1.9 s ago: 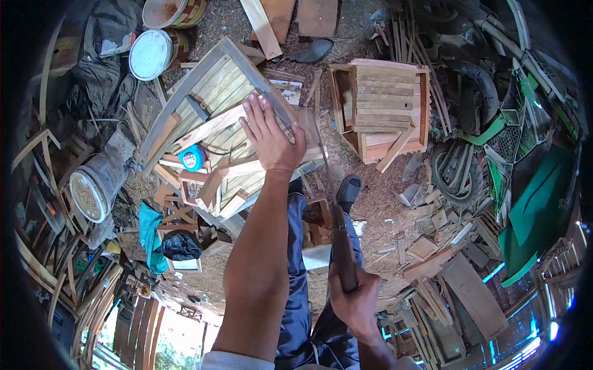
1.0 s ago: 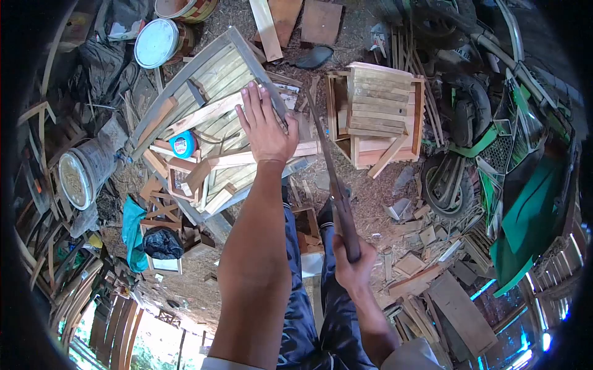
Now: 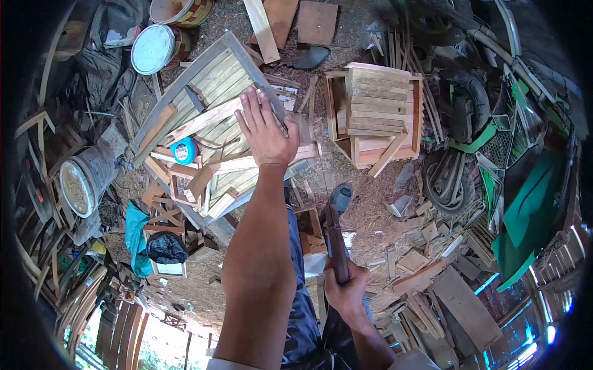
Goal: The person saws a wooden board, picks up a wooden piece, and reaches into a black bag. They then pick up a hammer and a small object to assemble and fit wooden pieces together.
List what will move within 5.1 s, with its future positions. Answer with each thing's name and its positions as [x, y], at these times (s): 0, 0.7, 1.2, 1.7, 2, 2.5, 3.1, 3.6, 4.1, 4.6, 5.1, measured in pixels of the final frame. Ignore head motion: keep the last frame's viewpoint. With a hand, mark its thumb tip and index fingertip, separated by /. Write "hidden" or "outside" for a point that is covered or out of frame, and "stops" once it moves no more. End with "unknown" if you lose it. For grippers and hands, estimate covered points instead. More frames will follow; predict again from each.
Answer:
hand saw with dark wooden handle: [331, 211] [321, 160] [321, 169] [323, 180] [327, 184] [322, 167] [321, 164] [326, 176] [333, 216] [337, 238] [335, 231]
right hand: [325, 263]/[326, 260] [321, 215]/[323, 227] [315, 223]/[323, 225] [317, 238]/[326, 220] [326, 234]/[327, 240] [315, 216]/[320, 212] [316, 214]/[319, 218] [323, 229]/[325, 240] [330, 265]/[331, 273] [329, 292]/[334, 285] [330, 279]/[332, 285]

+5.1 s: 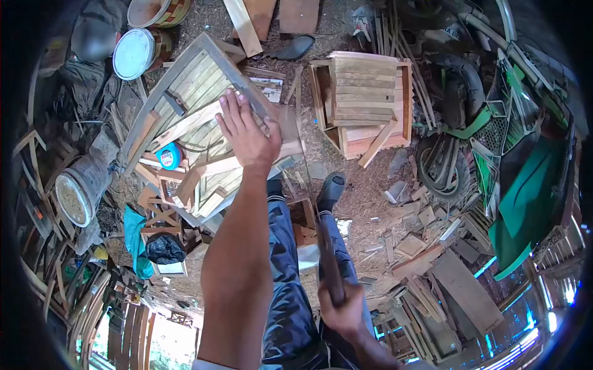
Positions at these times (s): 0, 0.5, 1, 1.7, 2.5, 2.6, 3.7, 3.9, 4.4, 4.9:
hand saw with dark wooden handle: [322, 229] [309, 180] [304, 160] [320, 223] [305, 158] [318, 212] [304, 157] [316, 212] [319, 238] [316, 195]
right hand: [318, 278]/[320, 283] [306, 229]/[312, 235] [298, 206]/[306, 212] [321, 283]/[322, 288] [298, 203]/[304, 195] [315, 271]/[320, 255] [301, 205]/[307, 216] [309, 266]/[314, 262] [314, 279]/[316, 284] [318, 246]/[324, 259]

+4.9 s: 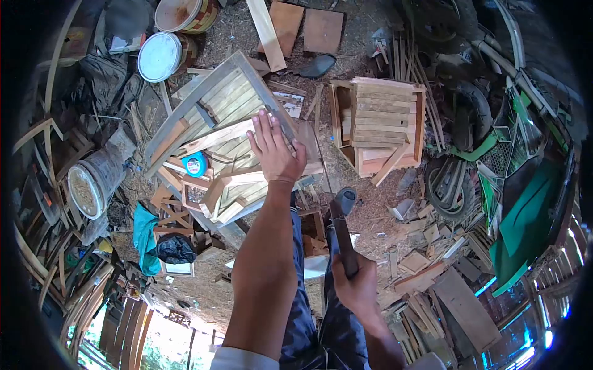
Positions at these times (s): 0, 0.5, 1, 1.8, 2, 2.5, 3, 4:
hand saw with dark wooden handle: [336, 211] [334, 216] [325, 170] [329, 174] [328, 188] [340, 231] [332, 193] [325, 160]
right hand: [336, 256]/[339, 267] [328, 266]/[332, 279] [319, 209]/[323, 214] [326, 212]/[330, 225] [321, 224]/[325, 226] [335, 286]/[339, 280] [326, 238]/[332, 243] [317, 197]/[324, 198]

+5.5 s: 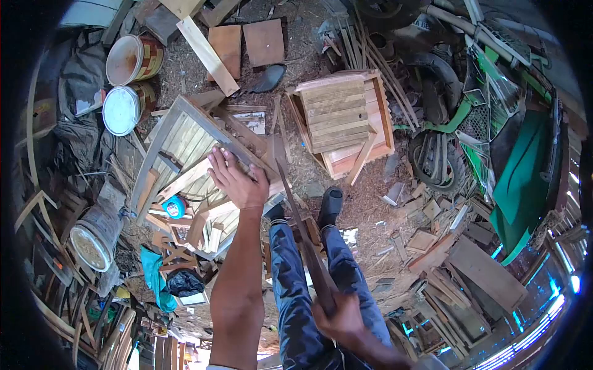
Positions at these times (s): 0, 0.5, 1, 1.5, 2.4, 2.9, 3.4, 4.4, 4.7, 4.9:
hand saw with dark wooden handle: [307, 242] [286, 189] [307, 175] [308, 221] [301, 211] [307, 234] [312, 253] [306, 239] [309, 249] [292, 208]
right hand: [312, 300]/[318, 296] [285, 229]/[293, 232] [325, 198]/[335, 210] [320, 269]/[324, 279] [313, 258]/[315, 266] [313, 284]/[319, 294] [314, 301]/[316, 293] [310, 292]/[315, 292] [310, 285]/[315, 295] [297, 259]/[302, 251]

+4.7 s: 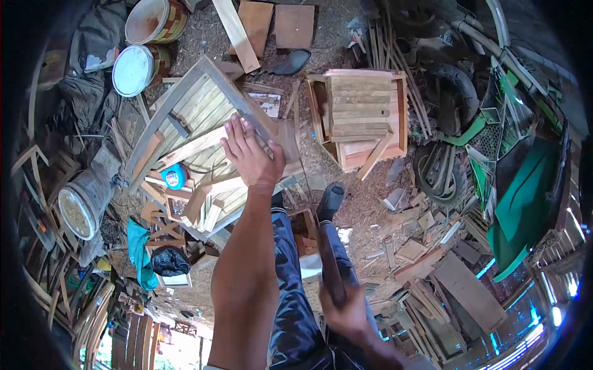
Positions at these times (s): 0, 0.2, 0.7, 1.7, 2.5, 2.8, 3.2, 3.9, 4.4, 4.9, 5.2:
hand saw with dark wooden handle: [323, 237] [309, 192] [308, 183] [301, 166] [303, 166] [307, 173] [312, 213] [300, 212] [298, 211] [319, 215] [315, 190]
right hand: [321, 276]/[324, 287] [307, 247]/[312, 240] [306, 221]/[312, 228] [292, 196]/[298, 200] [298, 208]/[304, 215] [301, 212]/[303, 219] [308, 273]/[315, 278] [290, 272]/[298, 268] [290, 271]/[302, 268] [318, 271]/[323, 269] [315, 245]/[320, 252]

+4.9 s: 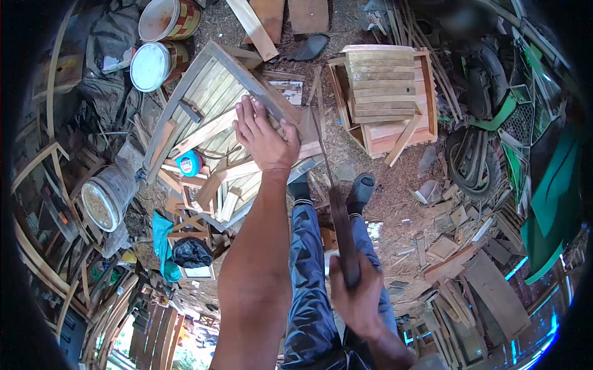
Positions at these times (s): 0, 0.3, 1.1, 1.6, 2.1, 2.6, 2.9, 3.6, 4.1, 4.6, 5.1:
hand saw with dark wooden handle: [336, 199] [331, 170] [317, 142] [330, 182] [341, 224] [324, 151] [343, 233] [330, 180] [318, 154] [324, 164] [319, 164]
right hand: [332, 265]/[340, 262] [331, 233]/[337, 242] [311, 193]/[321, 196] [321, 250]/[336, 220] [332, 294]/[348, 247] [317, 198]/[321, 202] [329, 297]/[347, 258] [326, 225]/[329, 221] [305, 205]/[318, 188] [322, 214]/[327, 212] [312, 220]/[322, 221]

